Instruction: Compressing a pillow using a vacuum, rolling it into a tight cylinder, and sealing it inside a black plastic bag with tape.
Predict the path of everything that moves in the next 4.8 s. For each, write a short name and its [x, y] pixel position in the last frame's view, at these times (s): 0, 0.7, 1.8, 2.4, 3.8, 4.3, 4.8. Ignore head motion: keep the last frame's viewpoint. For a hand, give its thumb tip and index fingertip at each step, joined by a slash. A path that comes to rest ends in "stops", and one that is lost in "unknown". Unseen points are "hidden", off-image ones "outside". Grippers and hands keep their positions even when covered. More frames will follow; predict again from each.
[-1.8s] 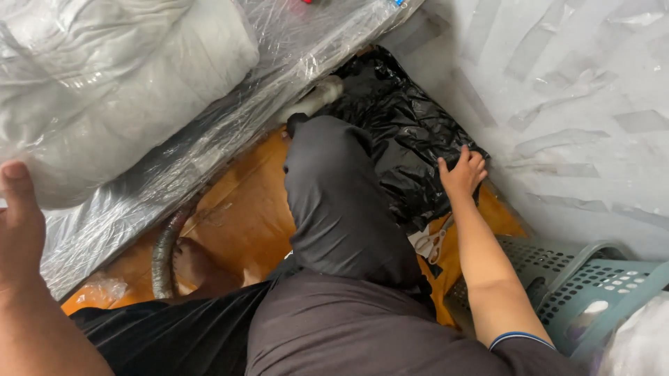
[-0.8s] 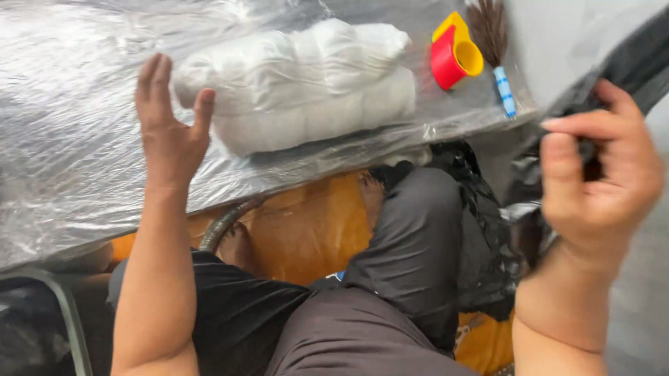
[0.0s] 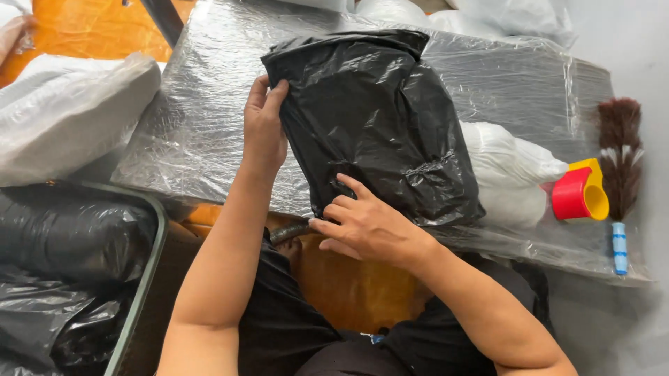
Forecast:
rolled white pillow in clear plastic: [497, 172] [497, 172] [497, 172] [497, 172] [494, 173] [505, 191] [450, 229]
black plastic bag: [376, 125] [326, 165] [363, 89] [365, 66] [354, 100] [359, 94] [395, 87]
left hand: [282, 83]/[283, 83] [297, 112]/[303, 106] [312, 89]/[319, 86] [302, 63]/[305, 47] [304, 66]/[300, 63] [329, 76]/[323, 68] [373, 100]/[364, 91]
right hand: [316, 241]/[319, 222] [379, 162]/[378, 151] [413, 92]/[409, 77] [416, 98]/[412, 98] [514, 226]/[572, 144] [533, 241]/[582, 151] [508, 220]/[466, 172]

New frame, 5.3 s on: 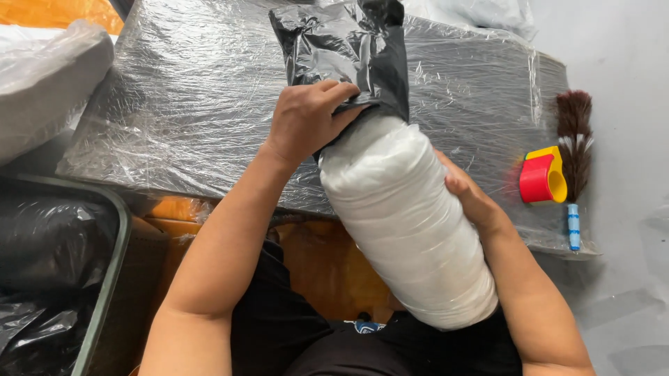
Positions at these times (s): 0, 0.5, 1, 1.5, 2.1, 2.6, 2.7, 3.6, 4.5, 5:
rolled white pillow in clear plastic: [410, 219] [412, 203] [417, 197] [413, 153] [419, 160] [410, 157] [410, 156] [405, 159] [405, 142] [401, 137]
black plastic bag: [345, 57] [346, 44] [387, 54] [440, 57] [468, 74] [451, 77] [446, 76] [437, 67] [410, 64] [408, 61]
left hand: [359, 105]/[353, 93] [373, 117]/[379, 101] [393, 137]/[419, 121] [393, 124]/[372, 55] [413, 148]/[381, 65] [397, 162]/[366, 80] [391, 170]/[371, 92] [389, 138]/[367, 104] [387, 120]/[376, 104] [375, 104]/[374, 94]
right hand: [448, 183]/[417, 148] [432, 162]/[452, 117] [435, 159]/[493, 108] [421, 145]/[511, 99] [487, 124]/[514, 103] [441, 158]/[465, 133] [437, 162]/[459, 137] [429, 158]/[449, 132] [432, 119]/[433, 107] [435, 115]/[433, 117]

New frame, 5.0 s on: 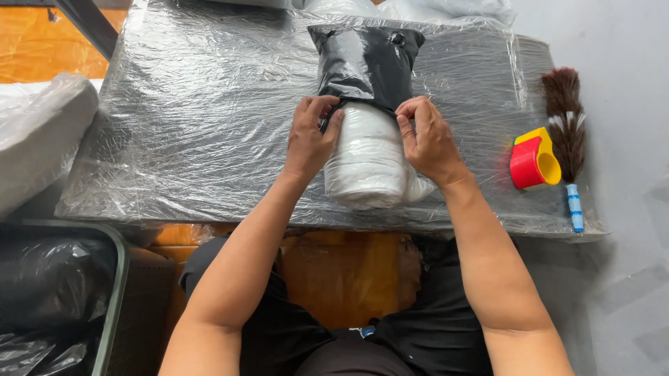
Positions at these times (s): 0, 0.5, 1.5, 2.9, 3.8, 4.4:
rolled white pillow in clear plastic: [369, 141] [371, 139] [368, 146] [365, 151] [355, 132] [357, 137]
black plastic bag: [366, 66] [370, 64] [366, 68] [355, 85] [356, 66] [355, 76]
left hand: [341, 112]/[339, 102] [339, 106]/[341, 109] [377, 131]/[359, 112] [340, 152]/[333, 149] [289, 99]/[304, 122] [317, 111]/[313, 137]
right hand: [400, 115]/[399, 117] [400, 103]/[401, 103] [391, 113]/[386, 113] [427, 131]/[436, 111] [419, 156]/[408, 126] [377, 181]/[401, 168]

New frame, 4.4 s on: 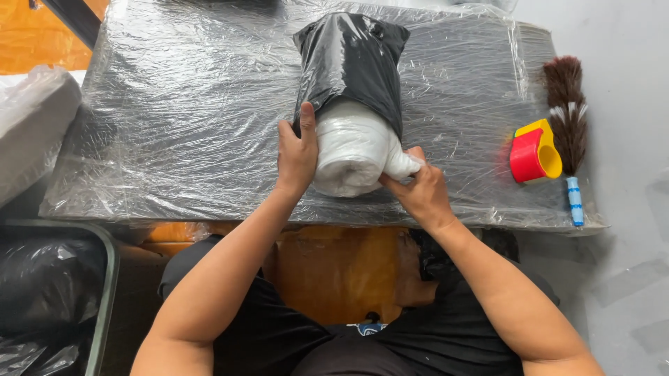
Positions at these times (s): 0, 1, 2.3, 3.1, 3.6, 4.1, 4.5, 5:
rolled white pillow in clear plastic: [352, 131] [362, 139] [367, 154] [365, 156] [369, 159] [391, 158] [392, 154] [389, 153]
black plastic bag: [350, 65] [357, 68] [364, 85] [362, 90] [359, 96] [369, 102] [385, 106] [381, 108]
black plastic bag: hidden hidden hidden hidden hidden [497, 327] [468, 313] [464, 308]
left hand: [308, 105]/[306, 130] [356, 136]/[311, 103] [358, 160]/[360, 152] [344, 161]/[352, 149] [363, 175]/[355, 151] [380, 179]/[382, 141] [369, 167]/[378, 133] [367, 165]/[377, 130]
right hand: [374, 177]/[399, 163] [409, 178]/[406, 133] [387, 161]/[375, 149] [390, 173]/[381, 164] [398, 189]/[398, 176] [558, 332]/[558, 329] outside [493, 367]/[512, 371]

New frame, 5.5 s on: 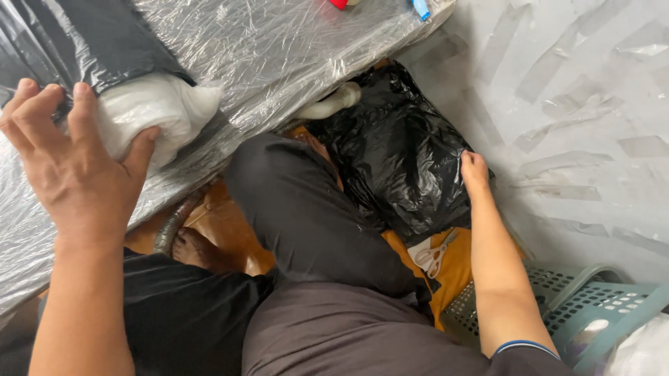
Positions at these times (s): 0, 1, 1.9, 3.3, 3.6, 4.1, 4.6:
rolled white pillow in clear plastic: [136, 99] hidden [114, 108] stops
black plastic bag: [84, 44] [41, 35] stops
black plastic bag: [402, 151] [176, 167] [217, 285] [279, 281] [275, 243] [246, 203] [265, 182]
left hand: [148, 114]/[90, 82] [88, 257]/[91, 253] outside [193, 325]/[204, 305] [180, 265]/[196, 265] [140, 222]/[153, 220] [162, 209]/[176, 200]
right hand: [465, 151]/[466, 155] [212, 366]/[203, 334] [192, 267]/[183, 264] [311, 182]/[312, 185] [286, 147]/[299, 168] [173, 98]/[220, 122] [216, 86]/[259, 103]

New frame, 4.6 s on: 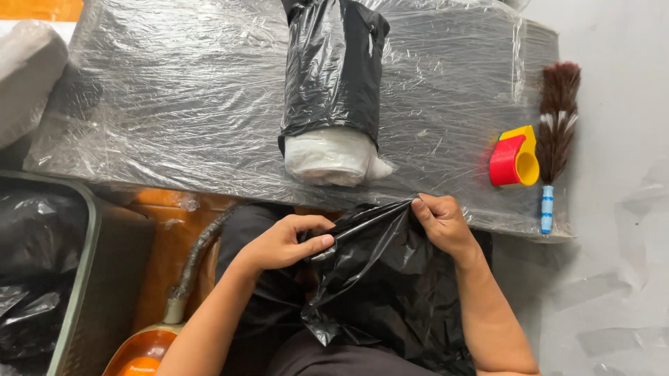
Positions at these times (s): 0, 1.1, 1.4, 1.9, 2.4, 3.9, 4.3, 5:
rolled white pillow in clear plastic: [330, 136] [330, 136] [330, 136] [330, 136] [330, 136] [336, 124] [339, 121] [343, 128]
black plastic bag: [332, 68] [332, 68] [332, 68] [332, 68] [332, 68] [340, 68] [338, 60] [297, 71]
black plastic bag: [382, 272] [332, 263] [344, 235] [348, 187] [343, 205] [339, 202] [346, 202] [424, 128]
left hand: [328, 240]/[337, 240] [281, 203]/[288, 203] [286, 177]/[293, 169] [287, 118]/[295, 107] [296, 128]/[288, 149] [282, 152]/[287, 159] [269, 136]/[284, 149] [255, 144]/[275, 143]
right hand: [417, 199]/[427, 228] [390, 215]/[386, 213] [399, 201]/[394, 197] [399, 137]/[397, 138] [396, 170]/[395, 172] [391, 156]/[384, 163] [404, 153]/[395, 162] [453, 171]/[425, 152]

